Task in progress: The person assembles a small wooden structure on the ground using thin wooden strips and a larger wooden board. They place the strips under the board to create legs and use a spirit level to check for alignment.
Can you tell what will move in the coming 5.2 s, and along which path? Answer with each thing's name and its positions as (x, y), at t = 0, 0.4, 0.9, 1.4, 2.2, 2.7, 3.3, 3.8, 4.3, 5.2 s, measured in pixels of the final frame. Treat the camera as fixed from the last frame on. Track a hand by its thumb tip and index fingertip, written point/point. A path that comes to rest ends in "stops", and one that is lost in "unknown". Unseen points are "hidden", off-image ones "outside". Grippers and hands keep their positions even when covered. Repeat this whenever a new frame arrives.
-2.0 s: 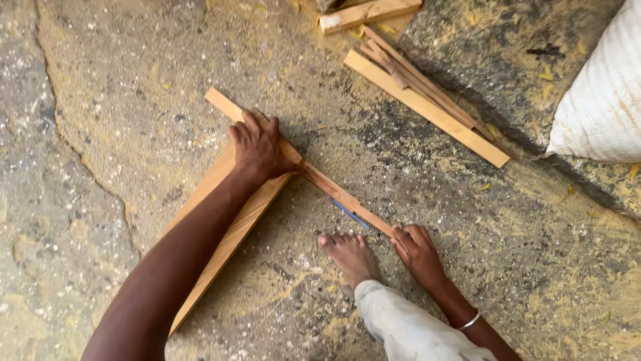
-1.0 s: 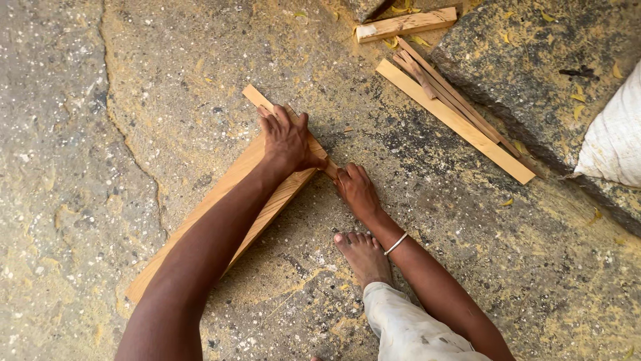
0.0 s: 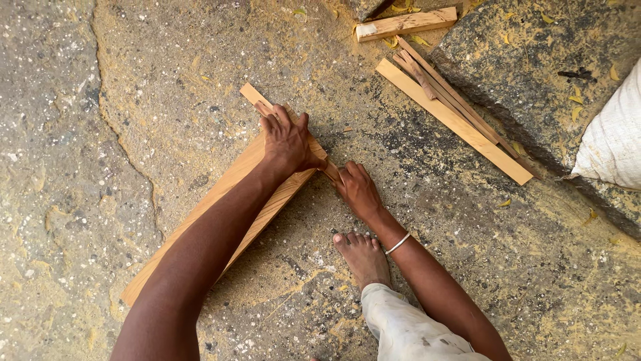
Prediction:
large wooden board: (226, 221) (225, 218) (251, 205) (251, 205) (227, 219) (222, 212) (219, 214) (223, 205) (226, 222) (226, 222)
thin reddish wooden strip: (319, 160) (318, 158) (338, 165) (324, 168) (327, 175) (324, 160) (390, 209) (397, 200) (289, 244) (394, 246)
left hand: (326, 171)/(300, 116) (324, 165)/(295, 112) (302, 178)/(284, 147) outside/(332, 345) (321, 171)/(289, 101) (324, 160)/(296, 106) (323, 162)/(295, 113) (336, 174)/(334, 117) (360, 246)/(357, 228) (343, 255)/(327, 250)
right hand: (334, 183)/(339, 169) (394, 198)/(393, 190) (362, 195)/(368, 182) (348, 192)/(354, 179) (343, 186)/(347, 180) (352, 183)/(356, 181) (435, 248)/(436, 248) (429, 241)/(428, 231) unknown

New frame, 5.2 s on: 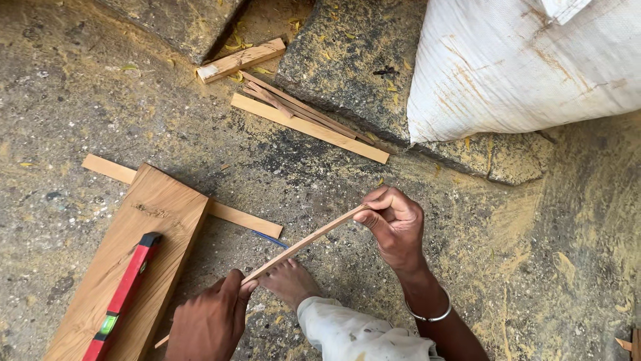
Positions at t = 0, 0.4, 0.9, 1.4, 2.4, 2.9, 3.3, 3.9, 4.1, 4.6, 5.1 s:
large wooden board: (120, 291) (120, 291) (120, 291) (120, 291) (120, 291) (116, 313) (118, 310) (113, 309) (110, 307) (118, 302) (114, 303)
thin reddish wooden strip: (285, 255) (290, 261) (259, 261) (279, 257) (292, 252) (290, 234) (279, 230) (234, 215) (221, 210) (218, 207) (216, 208)
left hand: (251, 284)/(236, 286) (254, 286)/(244, 299) (241, 279)/(233, 275) (259, 268)/(236, 263) (263, 258)/(244, 255) (222, 210)/(172, 159) (217, 213)/(175, 165) stops
right hand: (358, 214)/(368, 212) (374, 217)/(374, 223) (355, 218)/(362, 185) (336, 251)/(341, 249) (335, 251)/(348, 246) (334, 255)/(333, 235) (322, 256)/(320, 241) (259, 233)/(261, 218) (238, 225)/(240, 211) (234, 226)/(236, 213) (231, 226)/(235, 208)

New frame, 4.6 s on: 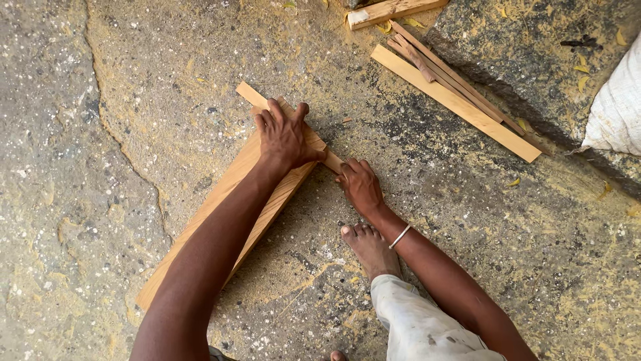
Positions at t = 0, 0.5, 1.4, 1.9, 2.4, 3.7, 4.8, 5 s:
large wooden board: (232, 213) (229, 212) (221, 215) (221, 215) (249, 204) (231, 226) (257, 212) (260, 208)
thin reddish wooden strip: (327, 158) (326, 159) (330, 154) (342, 154) (341, 155) (367, 186) (449, 190) (449, 176)
left hand: (325, 163)/(304, 110) (326, 163)/(303, 107) (340, 325)/(333, 280) (216, 284)/(207, 245) (133, 249)/(125, 248) (319, 170)/(291, 119) (155, 263)/(142, 262) (157, 280)/(142, 278)
right hand: (337, 180)/(342, 170) (334, 180)/(342, 163) (340, 175)/(342, 160) (340, 177)/(343, 162) (340, 177)/(345, 167) (399, 207)/(399, 204) (465, 220)/(470, 216) (458, 208)/(465, 211)

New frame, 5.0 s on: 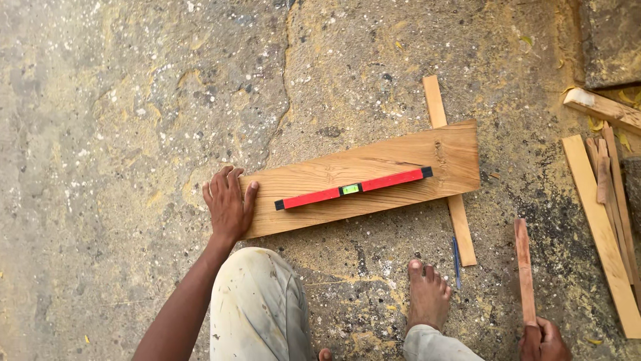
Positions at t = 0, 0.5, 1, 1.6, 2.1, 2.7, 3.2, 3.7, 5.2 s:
large wooden board: (351, 180) (354, 179) (354, 183) (353, 181) (340, 181) (326, 174) (328, 185) (327, 176) (347, 181)
thin reddish wooden strip: (526, 278) (518, 257) (534, 216) (516, 146) (519, 168) (522, 231) stops
flat pale wooden strip: (455, 201) (455, 201) (455, 201) (455, 201) (455, 201) (448, 187) (443, 189) (445, 183) (477, 210)
left hand: (256, 184)/(240, 171) (253, 183)/(237, 176) (250, 185)/(236, 176) (249, 182)/(236, 172) (243, 174)/(235, 170) (482, 179)/(485, 113) (464, 194)/(469, 134) (461, 192)/(465, 136) (464, 193)/(469, 132)
right hand: (528, 314)/(528, 320) (512, 299)/(517, 300) (501, 249)/(510, 258) (480, 172)/(475, 199) (495, 194)/(490, 196) (468, 251)/(491, 241) (451, 242)/(464, 239) (452, 236)/(465, 234) (595, 249)/(608, 257)

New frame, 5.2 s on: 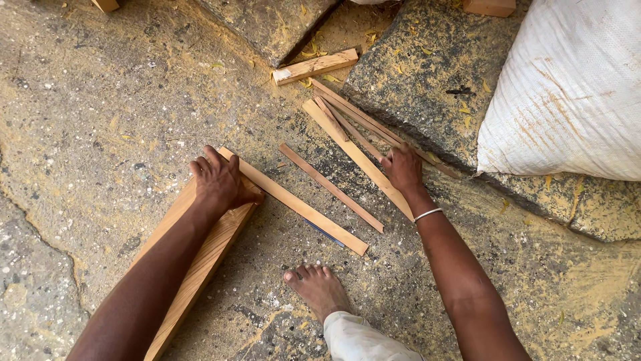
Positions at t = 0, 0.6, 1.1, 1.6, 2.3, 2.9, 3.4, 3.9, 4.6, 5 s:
large wooden board: (175, 271) (165, 273) (160, 275) (162, 275) (157, 278) (157, 274) (172, 263) (177, 255) (184, 261) (170, 266)
flat pale wooden strip: (293, 203) (293, 203) (293, 203) (293, 203) (293, 203) (293, 203) (288, 188) (286, 185) (295, 188) (287, 186)
narrow brown wooden stick: (366, 122) (365, 118) (368, 156) (315, 230) (269, 211) (273, 205) (279, 195) stops
left hand: (264, 201)/(231, 159) (264, 199)/(232, 159) (265, 199)/(233, 158) (265, 198)/(232, 157) (265, 203)/(231, 161) (264, 202)/(230, 162) (171, 194)/(145, 171) (50, 328)/(36, 329) (59, 326)/(54, 330) (57, 341)/(32, 337)
right hand: (381, 159)/(391, 157) (400, 160)/(407, 150) (396, 196)/(398, 195) (365, 275)/(368, 268) (287, 222)/(293, 218) (298, 222)/(304, 221) (324, 218)/(326, 214) (321, 231)/(326, 223) (325, 233)/(335, 232) (329, 229)/(343, 229)

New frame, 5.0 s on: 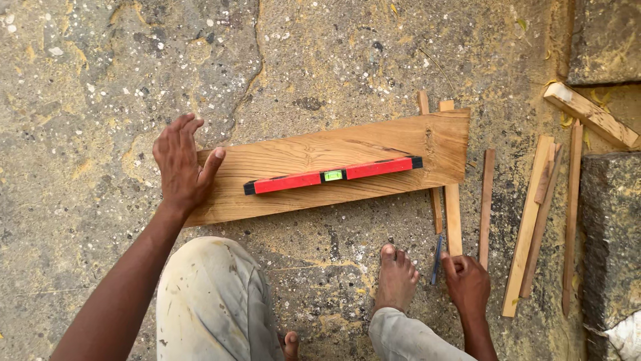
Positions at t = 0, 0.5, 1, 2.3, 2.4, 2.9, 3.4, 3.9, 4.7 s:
large wooden board: (329, 168) (318, 167) (325, 169) (345, 171) (351, 168) (350, 165) (347, 167) stops
thin reddish wooden strip: (486, 213) (495, 225) (514, 225) (506, 223) (513, 218) (348, 256) (315, 231) (325, 230) (346, 227)
flat pale wooden strip: (452, 193) (469, 205) stops
left hand: (226, 153)/(204, 124) (230, 227)/(211, 151) (222, 219)/(219, 146) (225, 225)/(221, 154) (229, 224)/(219, 157) (213, 226)/(209, 153) (217, 229)/(211, 155) stops
right hand: (447, 258)/(454, 268) (503, 263)/(516, 265) (504, 256)/(521, 257) (494, 255)/(503, 255) (501, 258)/(508, 260) (387, 278)/(387, 264) (350, 248)/(340, 241) (345, 245)/(333, 234) (356, 235)/(345, 227)

